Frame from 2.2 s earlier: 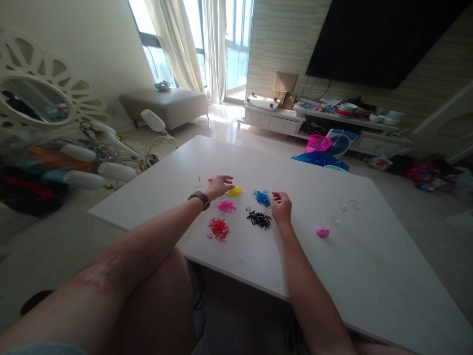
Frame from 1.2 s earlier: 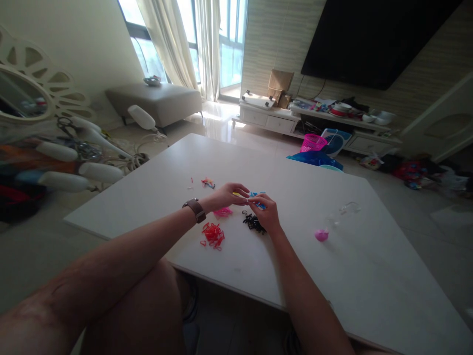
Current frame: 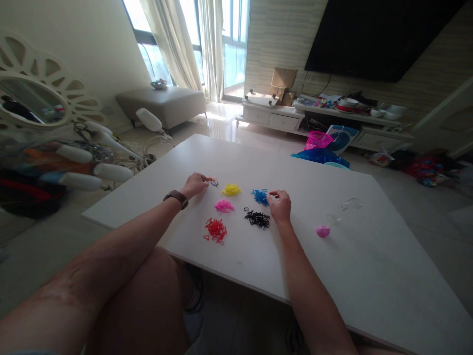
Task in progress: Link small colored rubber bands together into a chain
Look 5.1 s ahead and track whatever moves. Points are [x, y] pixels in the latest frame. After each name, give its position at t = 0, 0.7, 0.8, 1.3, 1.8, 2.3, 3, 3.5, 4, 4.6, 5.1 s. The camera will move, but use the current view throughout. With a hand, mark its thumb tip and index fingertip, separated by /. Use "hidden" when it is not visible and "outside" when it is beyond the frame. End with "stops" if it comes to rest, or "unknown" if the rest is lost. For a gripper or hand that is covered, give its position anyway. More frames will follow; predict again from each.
pale pink rubber band: hidden hidden [206, 184] [227, 185] [249, 194] [249, 195] [227, 200] hidden hidden hidden hidden
left hand: [210, 186]/[210, 184] [206, 189]/[208, 186] [206, 186]/[207, 184] [227, 185]/[229, 187] [245, 197]/[249, 200] [247, 198]/[248, 198] [224, 200]/[228, 202] [224, 202]/[225, 204] [222, 202]/[224, 204] [241, 204]/[239, 204] [235, 203]/[237, 204]
right hand: [268, 194]/[268, 195] [268, 195]/[268, 196] [268, 195]/[268, 196] [261, 195]/[261, 195] [253, 197]/[250, 197] [251, 198]/[250, 196] [251, 199]/[251, 197] [250, 200]/[251, 199] [250, 200]/[251, 200] [245, 205]/[244, 205] [253, 205]/[249, 202]

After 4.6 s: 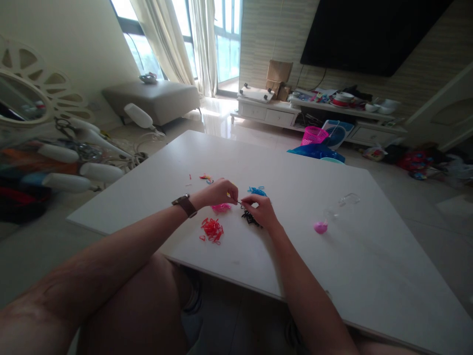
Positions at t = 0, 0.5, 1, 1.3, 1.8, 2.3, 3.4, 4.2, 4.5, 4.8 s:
left hand: [238, 203]/[236, 203] [231, 202]/[234, 202] [227, 203]/[230, 204] [228, 199]/[232, 201] [226, 202]/[231, 203] [229, 206]/[234, 206] [215, 196]/[216, 194] [200, 179]/[201, 178] unknown
right hand: [242, 203]/[241, 203] [251, 203]/[247, 200] [253, 208]/[248, 208] [254, 207]/[249, 208] [254, 209]/[249, 210] [253, 212]/[248, 212] [250, 207]/[250, 210] [229, 218]/[226, 210] [236, 207]/[236, 203] [242, 203]/[241, 201]

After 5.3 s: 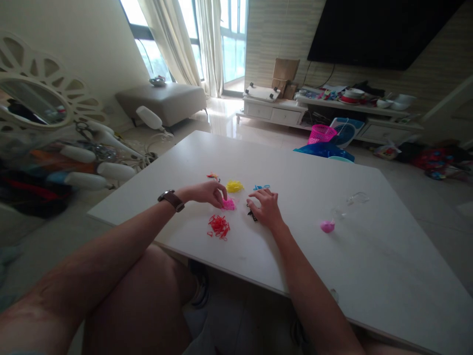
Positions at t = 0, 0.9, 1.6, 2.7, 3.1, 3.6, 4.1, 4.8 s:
small multicolored rubber band bunch: hidden hidden [215, 182] [244, 195] [235, 192] [236, 195] [240, 197] [238, 194]
left hand: [222, 209]/[224, 203] [216, 189]/[222, 181] [215, 186]/[215, 185] [244, 202]/[247, 196] [237, 197]/[236, 191] [237, 199]/[236, 193] [240, 201]/[242, 195] [240, 197]/[239, 191]
right hand: [248, 200]/[248, 199] [249, 200]/[249, 200] [250, 199]/[249, 201] [246, 201]/[244, 203] [247, 203]/[243, 206] [240, 200]/[236, 197] [242, 201]/[235, 197] [232, 221]/[230, 220]

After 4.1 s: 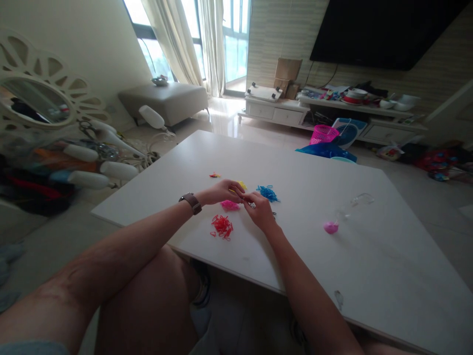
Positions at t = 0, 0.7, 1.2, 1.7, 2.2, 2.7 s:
right hand: [245, 201]/[238, 197] [235, 221]/[233, 220] [247, 200]/[245, 198] [267, 191]/[265, 194] [251, 200]/[250, 198] [258, 205]/[254, 206]

